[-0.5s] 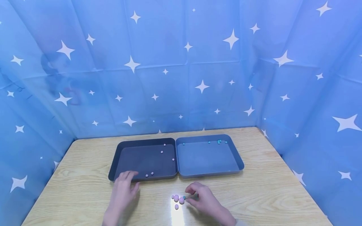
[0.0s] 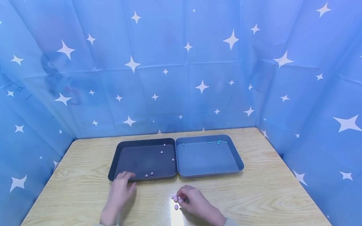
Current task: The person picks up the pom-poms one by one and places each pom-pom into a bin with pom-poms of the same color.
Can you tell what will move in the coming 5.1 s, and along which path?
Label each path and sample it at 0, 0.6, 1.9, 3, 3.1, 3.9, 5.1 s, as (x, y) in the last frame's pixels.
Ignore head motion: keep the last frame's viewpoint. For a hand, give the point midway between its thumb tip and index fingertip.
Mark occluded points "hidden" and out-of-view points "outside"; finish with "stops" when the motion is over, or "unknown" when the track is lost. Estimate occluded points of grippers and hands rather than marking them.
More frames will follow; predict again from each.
large pink pom-pom: (180, 201) (180, 202) (176, 183) (156, 164) (155, 161) (151, 155) (143, 169)
right hand: (183, 201) (182, 201) (179, 183) (160, 163) (158, 161) (154, 154) (159, 153)

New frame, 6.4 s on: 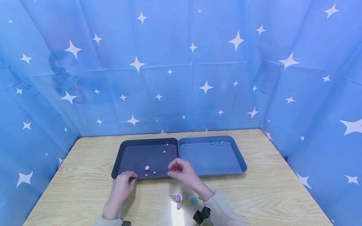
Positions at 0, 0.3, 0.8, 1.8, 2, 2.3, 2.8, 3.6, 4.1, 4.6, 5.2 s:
large pink pom-pom: (178, 198) (178, 198) (178, 198) (178, 198) (177, 198) (177, 196) (176, 187) (170, 167) (165, 160) (164, 156) (160, 154)
right hand: (173, 172) (175, 178) (179, 190) (180, 198) (180, 198) (180, 196) (178, 186) (173, 165) (168, 158) (167, 153) (164, 151)

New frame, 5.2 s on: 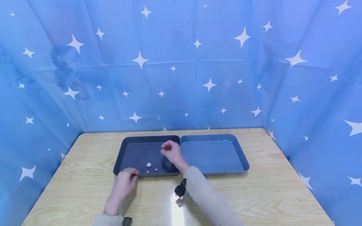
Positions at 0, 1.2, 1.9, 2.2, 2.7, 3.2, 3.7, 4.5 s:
large pink pom-pom: (162, 151) (153, 166) stops
right hand: (166, 149) (172, 155) (175, 168) (177, 176) (179, 191) (180, 202) (182, 203) (180, 199)

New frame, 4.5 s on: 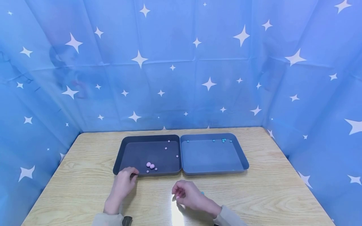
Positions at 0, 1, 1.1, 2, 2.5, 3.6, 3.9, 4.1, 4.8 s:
medium pink pom-pom: (178, 198) (170, 170) (170, 167) (162, 156) (159, 152) (155, 163) stops
right hand: (180, 198) (173, 169) (173, 167) (165, 155) (162, 151) (164, 149) (165, 153) (166, 156) (172, 170)

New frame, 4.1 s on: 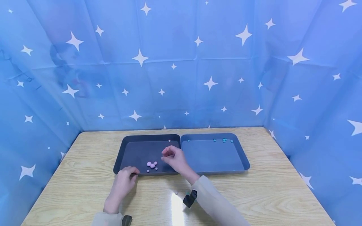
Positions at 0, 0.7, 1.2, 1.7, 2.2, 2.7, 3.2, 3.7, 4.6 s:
small pink pom-pom: (176, 193) (176, 193) (176, 193) hidden hidden hidden hidden (171, 174) (163, 159)
right hand: (167, 156) (172, 170) (175, 181) (177, 188) (179, 192) (179, 192) (178, 190) (176, 176) (166, 158)

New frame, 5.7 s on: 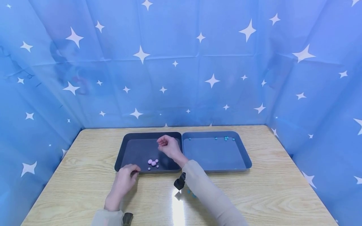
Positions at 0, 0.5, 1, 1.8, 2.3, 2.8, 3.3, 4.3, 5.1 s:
small pink pom-pom: (159, 148) (157, 158) stops
left hand: (142, 173) (142, 173) (144, 172) (153, 171) (167, 173) (183, 179) (194, 185) (197, 191) (195, 192)
right hand: (162, 145) (164, 145) (172, 147) (191, 155) (203, 158) (216, 160) (226, 166) (239, 170) (240, 171)

